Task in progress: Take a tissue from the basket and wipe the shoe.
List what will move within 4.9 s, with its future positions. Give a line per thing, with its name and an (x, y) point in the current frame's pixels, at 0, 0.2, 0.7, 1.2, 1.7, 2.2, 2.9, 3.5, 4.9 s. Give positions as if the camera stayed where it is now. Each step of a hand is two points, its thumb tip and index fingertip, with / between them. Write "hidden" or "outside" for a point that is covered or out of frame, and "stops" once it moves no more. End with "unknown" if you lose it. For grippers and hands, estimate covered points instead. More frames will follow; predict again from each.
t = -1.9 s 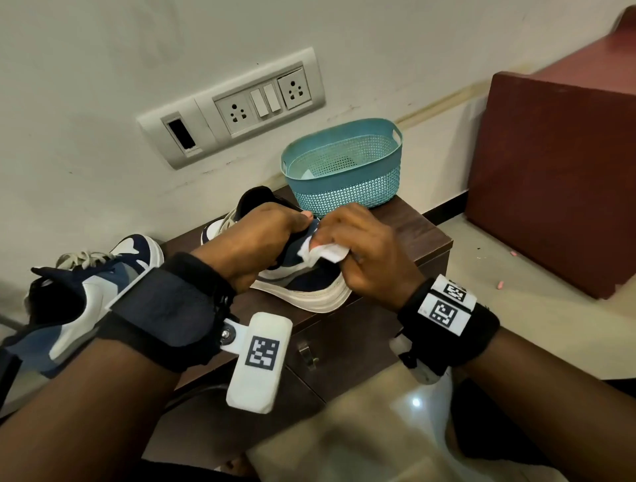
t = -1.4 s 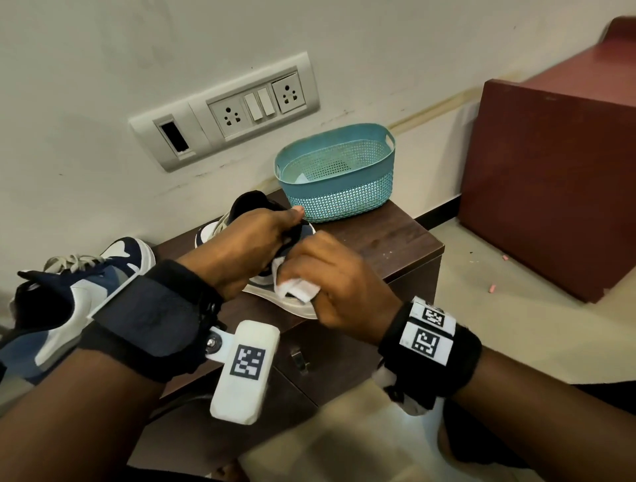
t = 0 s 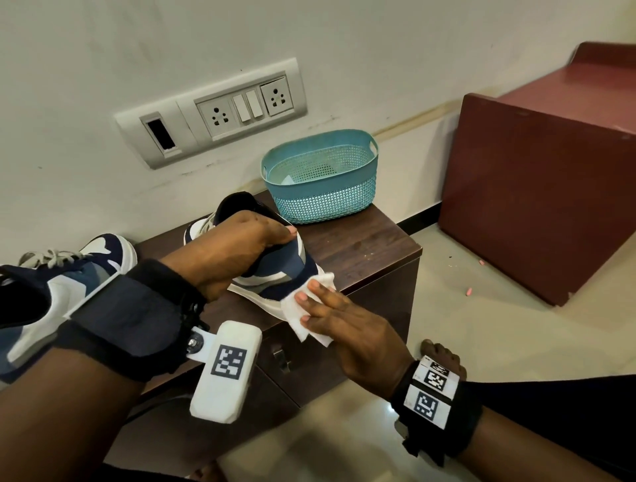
navy and white sneaker: (258, 258) (257, 261) (253, 265) (251, 266) (250, 267) (247, 271) (240, 271) (240, 271) (224, 269)
white tissue: (309, 309) (357, 286) (309, 271) (316, 272) (303, 245) (340, 317) (307, 275) (263, 337) (284, 303)
left hand: (292, 232)/(290, 251) (292, 230)/(293, 252) (294, 253)/(293, 262) (294, 254)/(291, 261) (296, 253)/(286, 259) (298, 254)/(282, 264) (297, 252)/(281, 261) (293, 251)/(277, 263) (272, 247)/(238, 269)
right hand: (330, 324)/(308, 312) (367, 281)/(355, 272) (305, 300)/(313, 265) (322, 290)/(313, 265) (308, 255)/(291, 249) (351, 317)/(339, 305) (308, 284)/(300, 269) (268, 392)/(244, 362) (291, 348)/(262, 317)

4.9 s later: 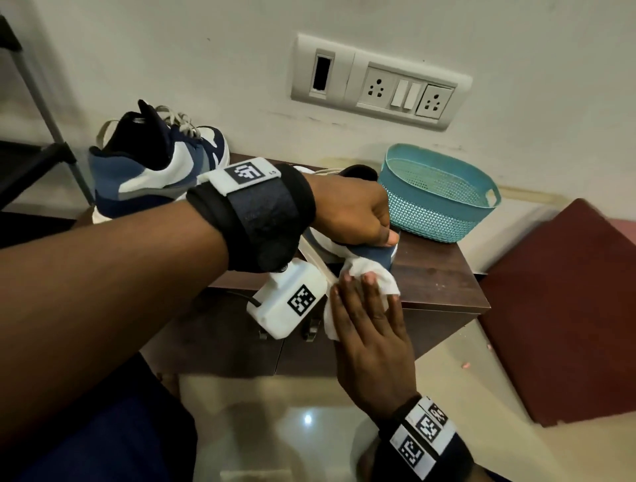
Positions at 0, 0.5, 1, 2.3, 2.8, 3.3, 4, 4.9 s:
navy and white sneaker: (340, 225) (337, 226) (337, 225) (338, 223) (341, 223) (339, 223) (338, 223) (329, 234)
white tissue: (362, 283) (353, 282) (322, 279) (384, 266) (377, 263) (384, 246) (377, 266) (392, 314)
left hand: (390, 231)/(358, 233) (391, 233)/(357, 235) (393, 236)/(357, 237) (396, 229)/(370, 235) (401, 224)/(377, 231) (421, 172)/(391, 243) (431, 169)/(381, 230) (406, 244)/(361, 237)
right hand: (344, 324)/(336, 284) (362, 343)/(336, 302) (326, 327)/(306, 298) (367, 301)/(393, 261) (348, 294)/(377, 254) (316, 279)/(365, 240) (339, 294)/(371, 251) (405, 309)/(396, 288)

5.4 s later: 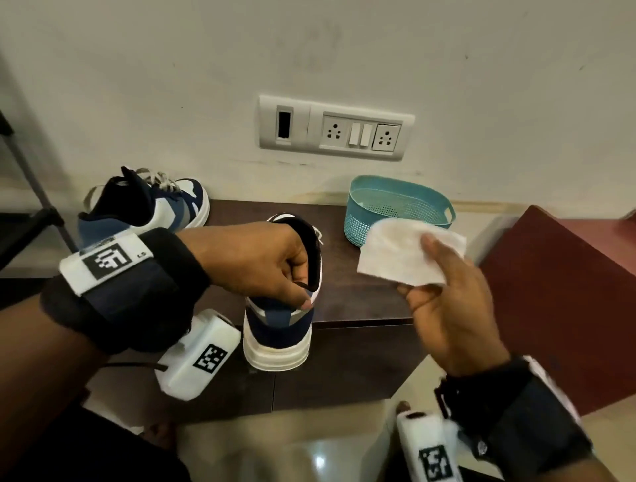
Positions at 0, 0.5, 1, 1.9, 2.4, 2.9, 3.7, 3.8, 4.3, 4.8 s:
navy and white sneaker: (283, 290) (258, 257) (258, 257) (250, 256) (253, 252) (285, 261) (287, 268) stops
white tissue: (408, 252) (348, 185) (297, 169) (354, 204) (349, 203) (352, 242) (325, 273) (314, 285) (335, 276) (312, 306)
left hand: (314, 300)/(298, 292) (271, 197)/(273, 190) (273, 153)/(279, 152) (203, 279)/(196, 259) (264, 206)/(235, 225) (280, 215)/(268, 222) (291, 223)/(267, 225) (291, 224)/(267, 225) (291, 223)/(269, 226) (291, 224)/(272, 228)
right hand: (426, 242)/(416, 226) (355, 166)/(349, 165) (298, 157)/(288, 150) (356, 184)/(357, 187) (343, 196)/(347, 190) (351, 242)/(345, 240) (338, 281)/(318, 271) (323, 294)/(301, 283) (339, 268)/(326, 264) (335, 327)/(302, 308)

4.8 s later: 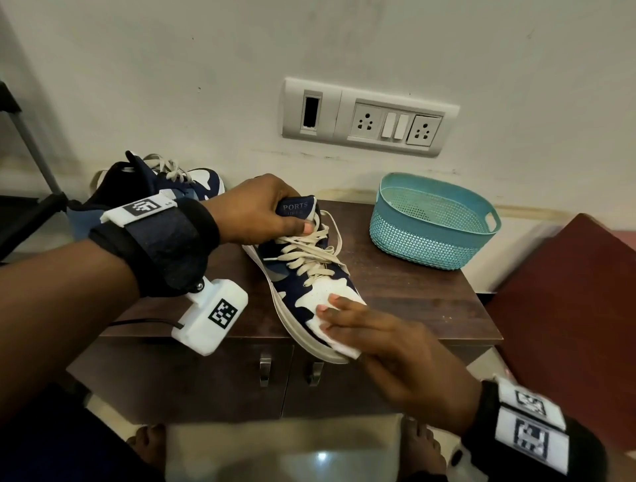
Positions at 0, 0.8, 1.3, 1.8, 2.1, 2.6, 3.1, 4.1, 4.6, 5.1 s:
white tissue: (336, 323) (342, 330) (351, 329) (354, 315) (351, 330) (410, 266) (332, 300) (312, 300) (403, 260) (340, 296)
left hand: (316, 226)/(293, 229) (314, 225)/(288, 230) (313, 226)/(289, 230) (314, 226)/(291, 230) (313, 226)/(285, 230) (314, 224)/(285, 227) (312, 226)/(282, 228) stops
right hand: (362, 349)/(325, 326) (360, 362)/(324, 336) (368, 355)/(341, 331) (355, 345)/(337, 317) (366, 361)/(342, 336) (407, 251)/(401, 250) (342, 317)/(319, 294) (322, 309)/(306, 298) (404, 240)/(390, 243) (348, 297)/(327, 292)

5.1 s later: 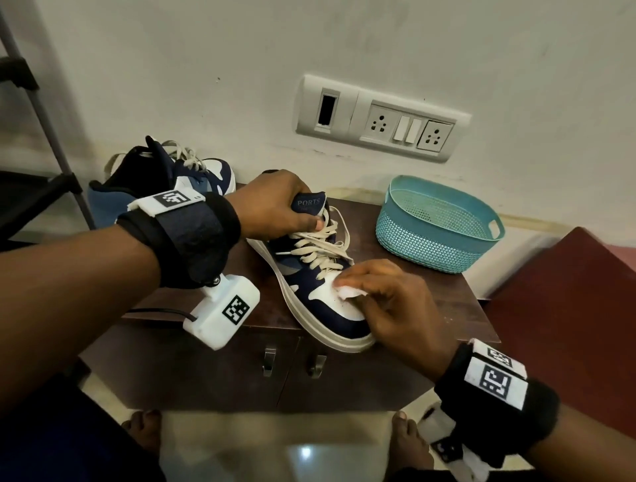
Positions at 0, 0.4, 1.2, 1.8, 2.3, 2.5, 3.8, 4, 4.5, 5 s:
navy and white sneaker: (314, 267) (316, 267) (315, 269) (309, 261) (302, 257) (301, 261) (301, 259) (299, 260) (299, 257) (304, 256)
white tissue: (350, 291) (365, 285) (350, 332) (356, 306) (391, 282) (373, 309) (374, 354) (357, 318) (300, 332) (350, 333)
left hand: (322, 223)/(293, 220) (324, 223)/(297, 222) (325, 221)/(302, 223) (325, 215)/(322, 197) (299, 261)/(284, 184) (298, 296)/(295, 189) (296, 311)/(332, 221) (268, 325)/(329, 220) (270, 326)/(328, 222) (283, 318)/(327, 221)
right hand: (357, 293)/(337, 286) (369, 287)/(351, 284) (365, 352)/(342, 332) (361, 299)/(349, 284) (401, 275)/(388, 265) (379, 297)/(370, 296) (410, 338)/(389, 326) (368, 322)/(367, 307) (298, 354)/(282, 337) (355, 341)/(356, 323)

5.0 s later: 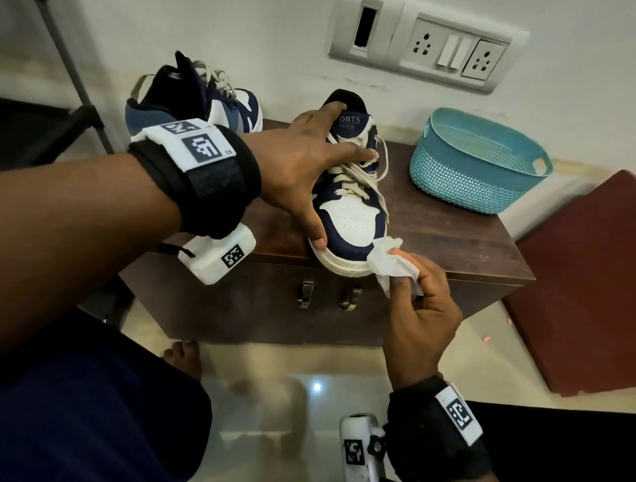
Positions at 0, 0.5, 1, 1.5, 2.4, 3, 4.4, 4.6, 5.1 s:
white tissue: (393, 263) (385, 261) (387, 272) (359, 263) (393, 264) (376, 256) (373, 230) (422, 264) (384, 230)
left hand: (328, 247)/(371, 150) (353, 243)/(372, 152) stops
right hand: (397, 271)/(400, 253) (386, 266)/(386, 242) (382, 267)/(385, 253) (366, 292)/(346, 273) (383, 256)/(379, 255) (369, 271)/(357, 260) (374, 266)/(367, 260) (450, 250)/(438, 247) (385, 236)/(381, 227)

